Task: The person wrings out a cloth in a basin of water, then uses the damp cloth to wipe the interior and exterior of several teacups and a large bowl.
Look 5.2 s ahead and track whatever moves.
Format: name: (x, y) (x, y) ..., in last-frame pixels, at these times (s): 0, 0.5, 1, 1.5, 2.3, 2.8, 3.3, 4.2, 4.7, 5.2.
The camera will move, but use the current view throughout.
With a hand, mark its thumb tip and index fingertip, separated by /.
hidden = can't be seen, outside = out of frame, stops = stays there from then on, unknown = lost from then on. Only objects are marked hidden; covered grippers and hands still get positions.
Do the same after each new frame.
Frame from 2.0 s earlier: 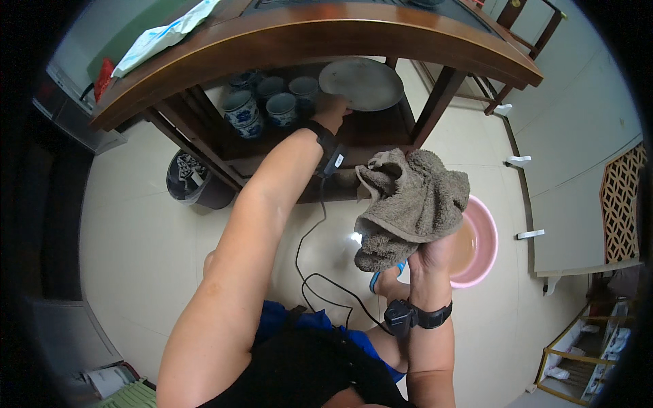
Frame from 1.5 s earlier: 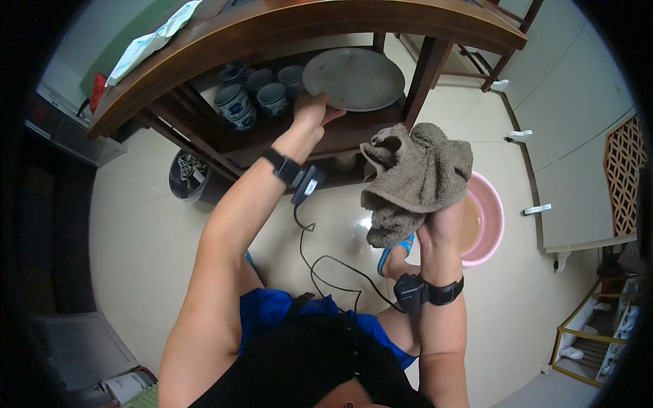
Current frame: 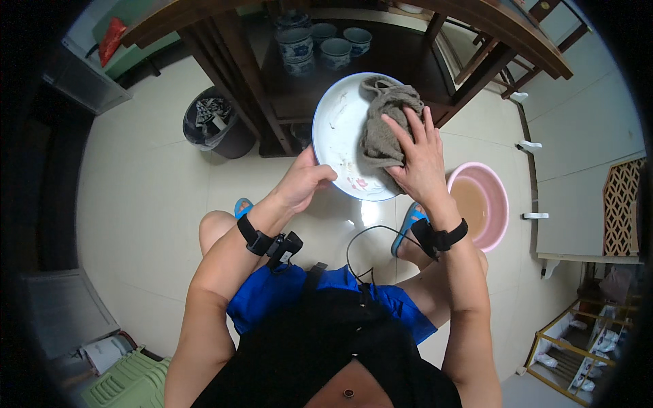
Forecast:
white blue-rimmed shallow bowl: (365, 137) (369, 140) (372, 157) (356, 135) (321, 92) (362, 143) (369, 139) (373, 133) (361, 129) (338, 85)
gray-brown cloth: (391, 122) (343, 149) (363, 101) (393, 131) (370, 176) (358, 155) (356, 143) (349, 146) (397, 116) (354, 171)
left hand: (335, 173)/(337, 143) (338, 172)/(340, 144) (337, 183)/(342, 137) (328, 170)/(326, 129) (306, 140)/(303, 109) (339, 180)/(350, 162) (338, 173)/(345, 149) (340, 175)/(348, 143) (331, 168)/(328, 120) (320, 141)/(325, 119)
right hand: (386, 166)/(382, 120) (358, 187)/(337, 149) (374, 122)/(368, 87) (392, 124)/(415, 109) (378, 152)/(371, 142) (390, 138)/(389, 105) (362, 150)/(362, 104) (342, 169)/(329, 131) (403, 113)/(424, 89) (359, 138)/(347, 143)

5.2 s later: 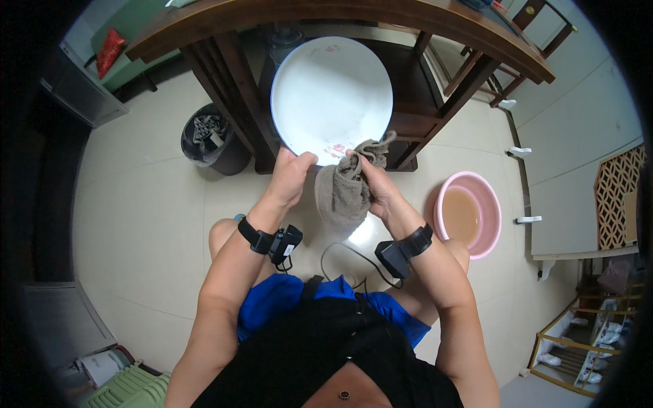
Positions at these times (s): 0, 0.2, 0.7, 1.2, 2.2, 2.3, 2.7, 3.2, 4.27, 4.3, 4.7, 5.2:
white blue-rimmed shallow bowl: (332, 102) (341, 103) (330, 142) (333, 142) (340, 141) (340, 137) (346, 146) (328, 128) (341, 139) (344, 144) (341, 156) (320, 110)
gray-brown cloth: (349, 184) (357, 184) (401, 156) (409, 119) (348, 120) (336, 128) (334, 153) (351, 151) (333, 159) (335, 157) (362, 126) (351, 159)
left hand: (316, 155)/(320, 134) (325, 163)/(329, 143) (293, 154)/(297, 144) (304, 175)/(314, 153) (318, 188)/(327, 158) (315, 188)/(325, 158) (319, 190)/(325, 162) (304, 175)/(310, 145) (316, 183)/(323, 153) (317, 186)/(325, 155) (316, 197)/(325, 162) (309, 171)/(306, 141)
right hand: (353, 152)/(342, 157) (360, 153)/(352, 155) (388, 148)/(385, 141) (359, 135)/(386, 92) (354, 133)/(361, 92) (343, 150)/(334, 108) (336, 164)/(315, 133) (345, 169)/(357, 125) (335, 175)/(312, 139) (334, 168)/(313, 134) (379, 127)/(376, 90) (344, 149)/(345, 144)

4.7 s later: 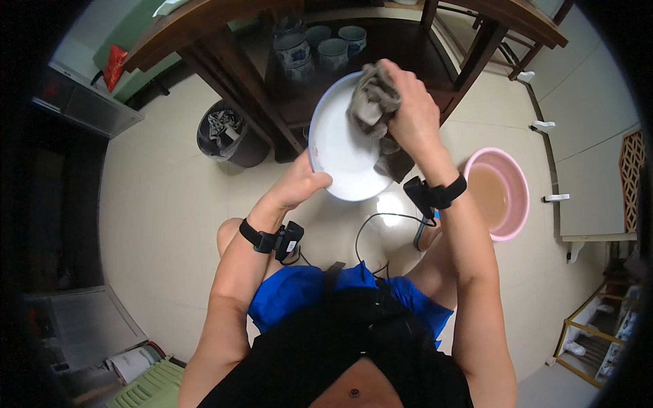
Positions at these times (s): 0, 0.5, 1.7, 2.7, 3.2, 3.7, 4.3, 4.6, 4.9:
white blue-rimmed shallow bowl: (356, 137) (329, 92) (337, 121) (369, 140) (367, 144) (346, 122) (368, 147) (348, 140) (338, 127)
gray-brown cloth: (374, 104) (368, 139) (389, 103) (397, 115) (365, 132) (355, 158) (365, 135) (369, 134) (358, 125)
left hand: (333, 181)/(340, 145) (323, 155)/(319, 125) (296, 123)/(306, 115) (326, 136)/(339, 135) (328, 134)/(337, 130) (298, 115)/(317, 113) (324, 128)/(343, 133) (306, 125)/(324, 126) (292, 120)/(309, 117)
right hand: (392, 104)/(385, 66) (358, 130)/(361, 125) (383, 111)/(391, 80) (398, 102)/(413, 77) (353, 143)/(384, 85) (378, 171)/(348, 151) (374, 117)/(361, 103) (375, 150)/(381, 105) (371, 176)/(358, 123)

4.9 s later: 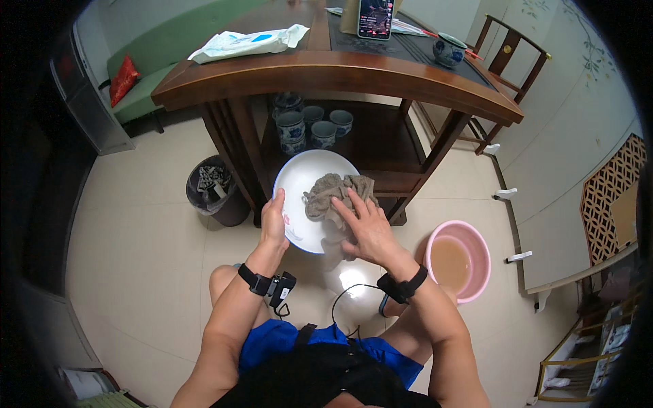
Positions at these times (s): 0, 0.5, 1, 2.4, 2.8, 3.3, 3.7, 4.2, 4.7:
white blue-rimmed shallow bowl: (318, 201) (332, 212) (343, 219) (335, 210) (347, 226) (342, 223) (335, 208) (341, 225) (335, 218)
gray-brown cloth: (337, 201) (340, 198) (320, 218) (331, 221) (343, 204) (328, 223) (348, 226) (334, 222) (349, 207)
left hand: (281, 189)/(294, 189) (299, 200)/(310, 202) (293, 197)/(316, 204) (300, 194)/(311, 197) (315, 204)/(324, 213) (307, 198)/(319, 204) (300, 189)/(310, 189) (307, 201)/(318, 202) (301, 199)/(311, 202)
right hand: (344, 246)/(337, 199) (343, 213)/(346, 182) (324, 229)/(316, 204) (325, 237)/(320, 221) (346, 211)/(342, 190) (327, 248)/(318, 238) (350, 243)/(339, 231) (326, 240)/(321, 222) (350, 211)/(343, 190)

